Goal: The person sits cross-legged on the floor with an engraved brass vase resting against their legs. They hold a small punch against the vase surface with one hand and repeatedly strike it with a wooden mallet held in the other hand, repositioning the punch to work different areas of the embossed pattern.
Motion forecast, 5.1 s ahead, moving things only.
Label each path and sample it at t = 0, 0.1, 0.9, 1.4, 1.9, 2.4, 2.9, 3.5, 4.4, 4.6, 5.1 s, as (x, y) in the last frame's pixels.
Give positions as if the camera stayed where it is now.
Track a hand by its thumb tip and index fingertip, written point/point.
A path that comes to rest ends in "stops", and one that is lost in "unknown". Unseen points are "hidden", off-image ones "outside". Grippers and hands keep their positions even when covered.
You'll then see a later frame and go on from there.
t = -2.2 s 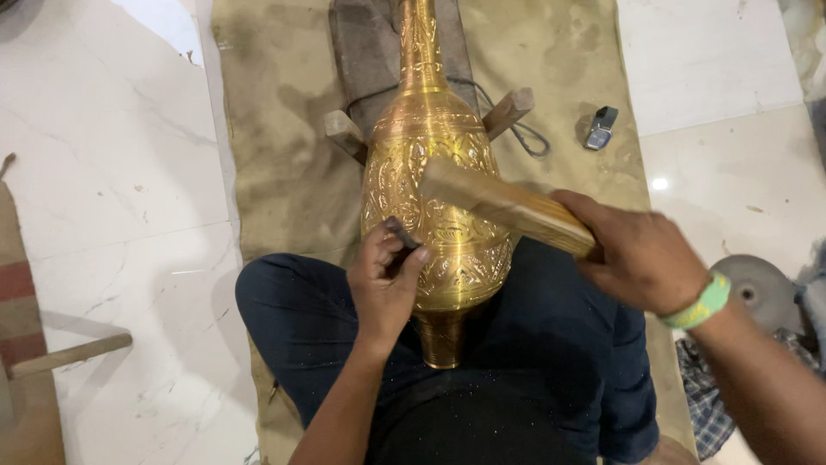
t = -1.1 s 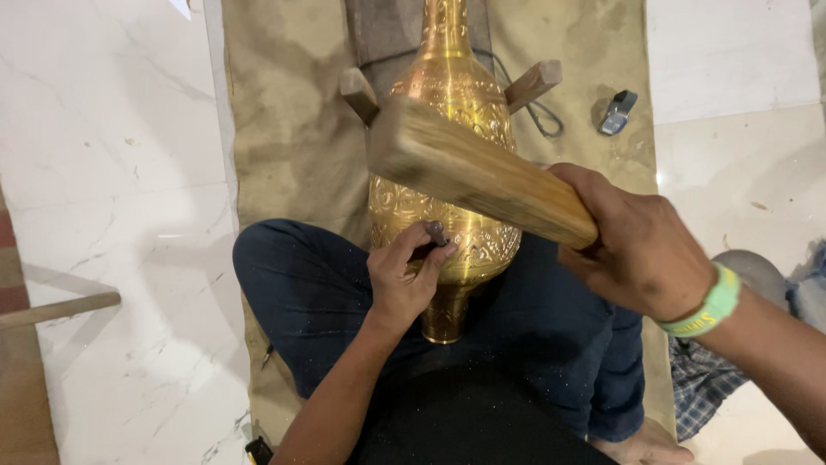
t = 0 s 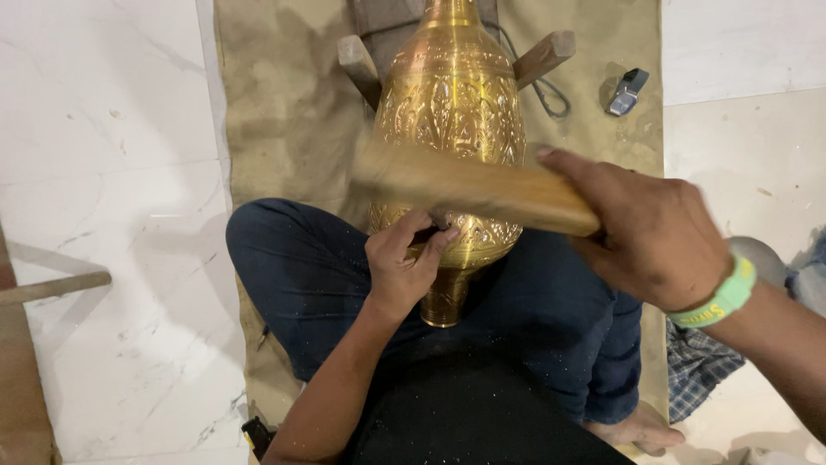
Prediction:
wooden mallet: (490, 190) (490, 198) (501, 195) (596, 171) (534, 169) (516, 201) (628, 194) (534, 204) (494, 102) (466, 139) (487, 182)
small metal punch: (439, 221) (440, 224) (446, 219) (399, 210) (437, 216) (447, 224) (447, 219) (448, 223) (417, 189) (414, 191) (431, 211)
left hand: (455, 231)/(438, 214) (454, 231)/(433, 218) (458, 228)/(445, 214) (423, 223)/(404, 200) (449, 232)/(441, 204) (453, 237)/(448, 212) (448, 233)/(444, 205) (454, 238)/(449, 217) (436, 207)/(416, 174) (433, 208)/(410, 177) (439, 221)/(437, 200)
right hand: (575, 220)/(551, 156) (569, 226)/(544, 158) (580, 230)/(557, 157) (583, 245)/(612, 198) (570, 233)/(594, 184) (594, 234)/(567, 182) (582, 232)/(588, 201) (617, 242)/(586, 184) (556, 186)/(566, 121) (554, 181)/(518, 116) (569, 224)/(546, 156)

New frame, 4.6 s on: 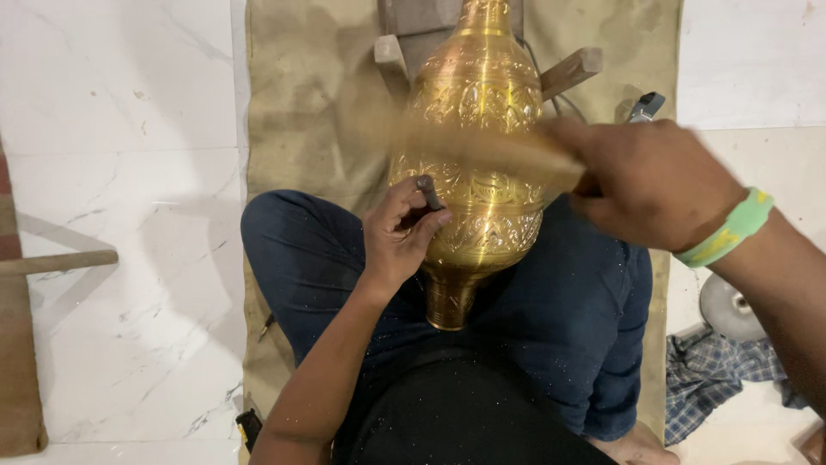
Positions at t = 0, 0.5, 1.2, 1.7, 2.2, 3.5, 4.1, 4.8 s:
wooden mallet: (488, 146) (503, 190) (505, 118) (495, 165) (514, 204) (599, 213) (619, 202) (445, 103)
small metal punch: (430, 194) (445, 214) (435, 198) (442, 205) (447, 217) (461, 214) (418, 177) (424, 184)
left hand: (446, 212)/(427, 179) (452, 225)/(452, 204) (452, 217)/(437, 182) (448, 227)/(442, 196) (454, 231)/(456, 214) (446, 226)/(461, 205) (434, 204)/(420, 164) (439, 205)/(428, 172)
right hand: (571, 193)/(541, 127) (582, 237)/(565, 168) (594, 199)/(585, 113) (564, 230)/(546, 155) (598, 239)/(579, 186) (585, 247)/(618, 176) (559, 260)/(594, 234) (526, 185)/(503, 110)

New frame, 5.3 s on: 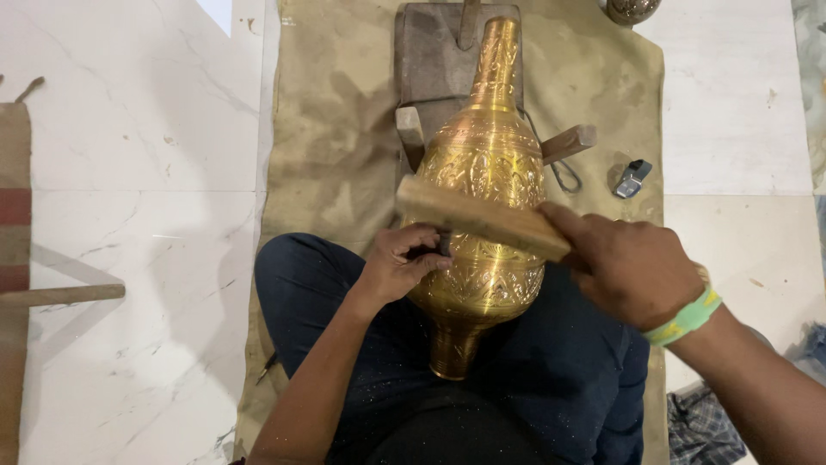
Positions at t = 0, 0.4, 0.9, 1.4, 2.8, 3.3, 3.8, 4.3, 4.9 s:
wooden mallet: (501, 223) (486, 117) (476, 190) (500, 211) (506, 235) (640, 293) (611, 267) (623, 270) (590, 240)
small metal punch: (443, 243) (427, 230) (434, 232) (439, 234) (443, 249) (350, 260) (382, 248) (449, 233) (436, 240)
left hand: (451, 263)/(442, 249) (444, 251)/(428, 217) (447, 253)/(438, 218) (453, 254)/(443, 232) (448, 266)/(447, 254) (359, 263)/(350, 240) (390, 252)/(381, 225) (457, 260)/(457, 228) (458, 254)/(434, 227)
right hand: (566, 267)/(540, 203) (544, 214)/(535, 134) (550, 241)/(515, 177) (565, 246)/(542, 192) (581, 271)/(547, 211) (604, 295)/(613, 289) (580, 282)/(595, 262) (583, 287)/(606, 274) (561, 284)/(598, 246)

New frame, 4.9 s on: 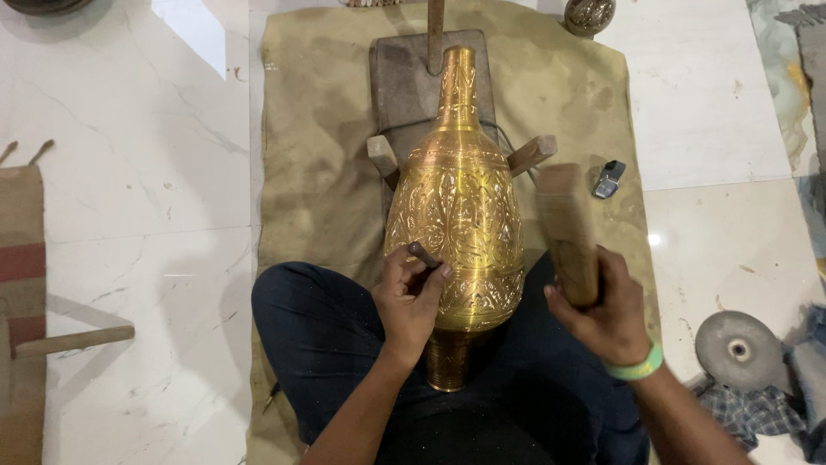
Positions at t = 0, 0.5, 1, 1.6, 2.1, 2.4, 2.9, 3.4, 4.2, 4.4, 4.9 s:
wooden mallet: (570, 243) (489, 169) (478, 220) (504, 234) (501, 225) (508, 230) (518, 229) (491, 205) (553, 277) (576, 280) (555, 290)
small metal punch: (425, 256) (428, 257) (429, 257) (437, 263) (439, 257) (441, 255) (448, 254) (442, 252) (467, 260) stops
left hand: (447, 268)/(421, 244) (448, 267)/(419, 244) (450, 270)/(427, 246) (452, 268)/(434, 255) (453, 270)/(433, 244) (454, 270)/(437, 244) (460, 268)/(443, 241) (460, 266)/(440, 243) (467, 279)/(476, 242) (466, 282)/(474, 246) (464, 279)/(476, 250)
right hand: (548, 288)/(578, 248) (527, 236)/(507, 177) (562, 243)/(520, 199) (573, 259)/(529, 197) (575, 267)/(520, 195) (587, 268)/(533, 206) (599, 264)/(544, 199) (585, 246)/(540, 190) (582, 328)/(596, 256) (587, 339)/(600, 263) (580, 353)/(596, 276)

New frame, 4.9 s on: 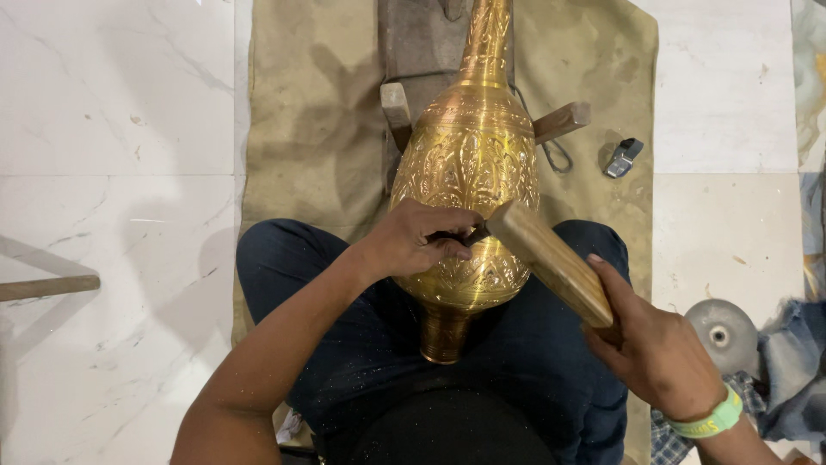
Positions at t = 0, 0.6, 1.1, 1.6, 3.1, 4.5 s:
wooden mallet: (556, 267) (581, 272) (558, 267) (550, 259) (529, 203) (546, 228)
small metal punch: (475, 234) (478, 234) (479, 231) (464, 225) (435, 222) (443, 230)
left hand: (465, 250)/(483, 221) (465, 253)/(486, 223) (463, 250)/(483, 223) (455, 248)/(468, 217) (451, 243)/(437, 211) (454, 246)/(444, 216)
right hand: (574, 332)/(600, 257) (578, 338)/(614, 260) (574, 335)/(604, 255) (568, 326)/(584, 251) (596, 253)/(566, 188) (598, 271)/(567, 191)

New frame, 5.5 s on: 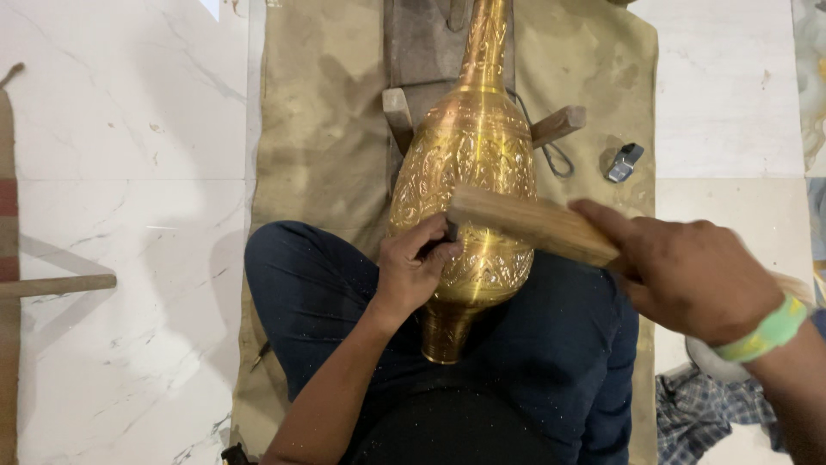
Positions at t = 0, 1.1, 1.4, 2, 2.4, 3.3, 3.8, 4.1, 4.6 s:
wooden mallet: (552, 229) (553, 183) (535, 226) (554, 233) (560, 264) (551, 238) (577, 260) (572, 272) (613, 251)
small metal punch: (452, 230) (443, 233) (445, 238) (453, 236) (465, 242) (460, 229) (471, 231) (477, 248) (448, 231)
left hand: (462, 246)/(453, 213) (457, 251)/(441, 224) (455, 254)/(442, 227) (453, 256)/(458, 224) (451, 257)/(467, 237) (459, 250)/(462, 216) (453, 245)/(474, 222) (452, 252)/(481, 231) (462, 247)/(448, 219)
right hand: (601, 279)/(578, 198) (587, 253)/(580, 164) (604, 269)/(577, 190) (599, 294)/(596, 214) (587, 320)/(600, 259) (605, 300)/(595, 222) (590, 313)/(604, 247) (587, 313)/(606, 253) (562, 291)/(596, 266)

